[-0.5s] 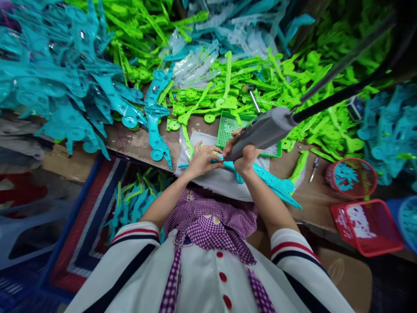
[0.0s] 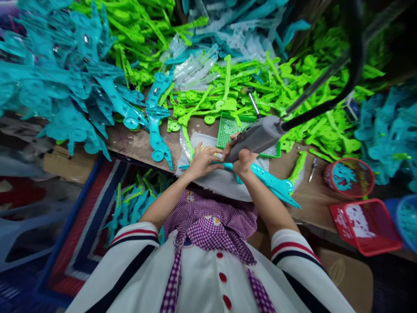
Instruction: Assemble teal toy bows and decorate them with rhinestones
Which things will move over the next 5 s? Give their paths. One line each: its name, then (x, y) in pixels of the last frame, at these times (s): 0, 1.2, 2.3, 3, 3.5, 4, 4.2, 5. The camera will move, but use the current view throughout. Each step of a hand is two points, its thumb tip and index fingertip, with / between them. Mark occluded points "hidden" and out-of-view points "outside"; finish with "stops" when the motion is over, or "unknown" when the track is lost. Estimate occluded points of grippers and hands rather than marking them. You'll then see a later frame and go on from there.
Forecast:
gray electric screwdriver: (257, 138) (322, 121) (333, 97) (346, 165) (358, 172) (382, 173) (384, 173) (380, 174)
left hand: (223, 166)/(224, 163) (226, 170)/(229, 161) (228, 168)/(228, 161) (226, 168)/(227, 160) (235, 169)/(235, 159) (274, 181)/(273, 181) (272, 182)/(273, 181) (269, 186)/(276, 175)
right hand: (245, 152)/(232, 139) (301, 126)/(277, 109) (313, 112)/(287, 101) (324, 173)/(299, 153) (336, 183)/(309, 156) (364, 183)/(326, 151) (363, 184)/(326, 150) (356, 184)/(324, 156)

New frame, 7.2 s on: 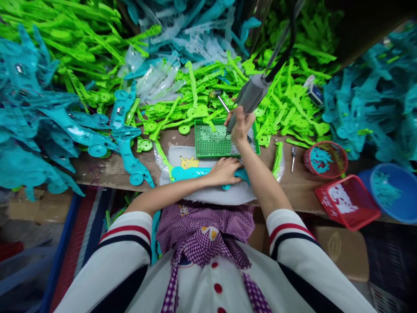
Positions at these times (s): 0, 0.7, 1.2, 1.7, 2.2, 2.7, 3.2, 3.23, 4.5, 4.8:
gray electric screwdriver: (248, 98) (361, 175) (332, 170) (370, 110) (249, 100) (255, 100) outside outside (340, 189) (336, 191)
left hand: (242, 179)/(244, 169) (241, 178)/(244, 168) (240, 178)/(244, 168) (242, 179)/(245, 169) (242, 179)/(245, 169) (242, 180)/(245, 169) (277, 222)/(275, 211) (282, 219)/(279, 212) (292, 198)/(288, 201) (289, 199)/(283, 203)
right hand: (240, 106)/(227, 103) (343, 185)/(310, 161) (313, 179)/(292, 168) (340, 137)/(291, 114) (245, 106)/(231, 108) (250, 105)/(236, 98) (408, 178)/(350, 151) (407, 185)/(350, 156) (322, 194)/(296, 180) (315, 193)/(293, 185)

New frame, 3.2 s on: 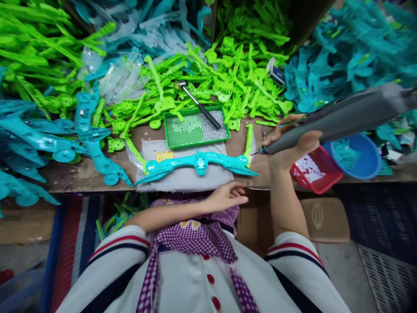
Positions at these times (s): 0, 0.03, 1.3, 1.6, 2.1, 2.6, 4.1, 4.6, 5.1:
gray electric screwdriver: (339, 120) (342, 127) (297, 163) (295, 165) (259, 128) (165, 107) (71, 69) stops
teal toy bow with green limbs: (201, 162) (201, 162) (201, 162) (201, 163) (199, 167) (195, 167) (191, 169) (189, 172) (190, 174)
left hand: (248, 197)/(247, 188) (253, 194)/(251, 188) (264, 174)/(260, 177) (262, 176)/(256, 180) (248, 198)/(248, 192) (153, 184)/(148, 177) (129, 168)/(136, 170) (112, 173)/(128, 165) (111, 160)/(127, 157)
right hand: (319, 129)/(286, 117) (320, 134)/(287, 121) (276, 162)/(259, 156) (272, 163)/(259, 161) (248, 132)/(245, 128) (178, 115)/(184, 104) (164, 175)/(162, 181) (163, 177)/(161, 183) (161, 178)/(157, 187)

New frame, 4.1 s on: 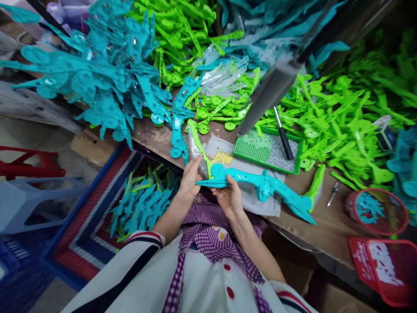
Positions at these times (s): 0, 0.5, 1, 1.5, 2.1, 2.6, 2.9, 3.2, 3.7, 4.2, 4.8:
teal toy bow with green limbs: (265, 186) (263, 188) (256, 189) (261, 186) (259, 182) (257, 180) (254, 179) (251, 177) (253, 183) (250, 181) (265, 179)
left hand: (204, 152)/(204, 156) (187, 148)/(203, 150) (189, 137)/(202, 142) (197, 149)/(208, 144) (190, 151)/(202, 148) (185, 154)/(194, 152) (189, 153)/(192, 152) (189, 153)/(188, 149) (194, 145)/(194, 144) unknown
right hand: (224, 173)/(218, 177) (224, 175)/(218, 179) (218, 174)/(211, 179) (222, 169)/(212, 177) (219, 170)/(215, 174) (218, 169)/(210, 176) (218, 178)/(209, 187) (303, 183)/(311, 180) (336, 182)/(325, 187) (368, 193)/(351, 197) (397, 204)/(370, 205)

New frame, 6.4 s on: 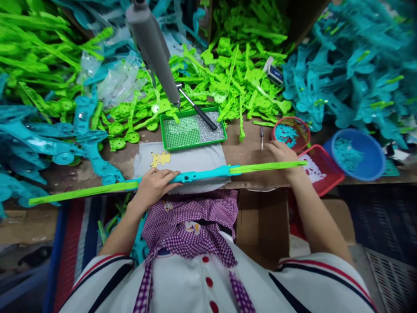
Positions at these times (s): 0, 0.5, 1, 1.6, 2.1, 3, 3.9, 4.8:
teal toy bow with green limbs: (187, 177) (186, 177) (189, 177) (190, 178) (192, 179) (183, 158) (187, 161) (187, 163)
thin metal pick tool: (262, 139) (257, 127) (244, 171) (231, 171) (242, 169) (261, 167) (260, 156) (260, 156)
left hand: (179, 184)/(179, 174) (181, 182)/(180, 172) (181, 184)/(184, 172) (181, 185)/(185, 172) (181, 184)/(184, 172) (180, 166)/(180, 152) (184, 169)/(183, 157) (184, 169)/(185, 155)
right hand: (271, 151)/(264, 149) (261, 131)/(257, 131) (243, 174)/(244, 173) (229, 171)/(237, 175) (226, 165)/(229, 171) (261, 166)/(259, 161) (296, 164)/(300, 163) (215, 158)/(216, 169)

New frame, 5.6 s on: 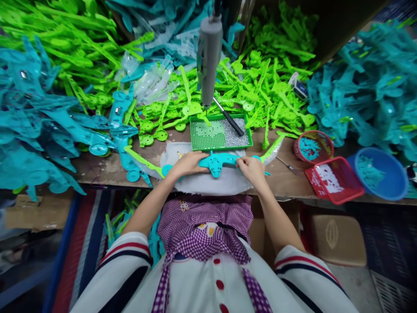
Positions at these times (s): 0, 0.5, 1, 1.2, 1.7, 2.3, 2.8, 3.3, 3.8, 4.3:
teal toy bow with green limbs: (214, 163) (214, 163) (213, 162) (215, 165) (215, 165) (220, 170) (218, 171) (199, 176) (191, 180) (191, 177)
small hammer with black handle: (227, 115) (227, 115) (227, 115) (227, 115) (227, 115) (227, 114) (228, 90) (263, 191) (240, 188) (268, 185)
left hand: (209, 171)/(211, 156) (210, 171)/(211, 156) (209, 171)/(210, 156) (209, 170)/(210, 155) (204, 167)/(209, 162) (215, 184)/(222, 172) (213, 183)/(221, 172) (191, 187)/(200, 177) (185, 189)/(195, 179) (184, 187)/(194, 177)
right hand: (239, 159)/(237, 168) (239, 160)/(237, 168) (236, 159)/(236, 165) (237, 154)/(241, 167) (279, 170)/(279, 164) (241, 133)/(237, 131) (236, 107)/(233, 105) (261, 200)/(256, 197) (244, 196)/(245, 202) (261, 191)/(260, 200)

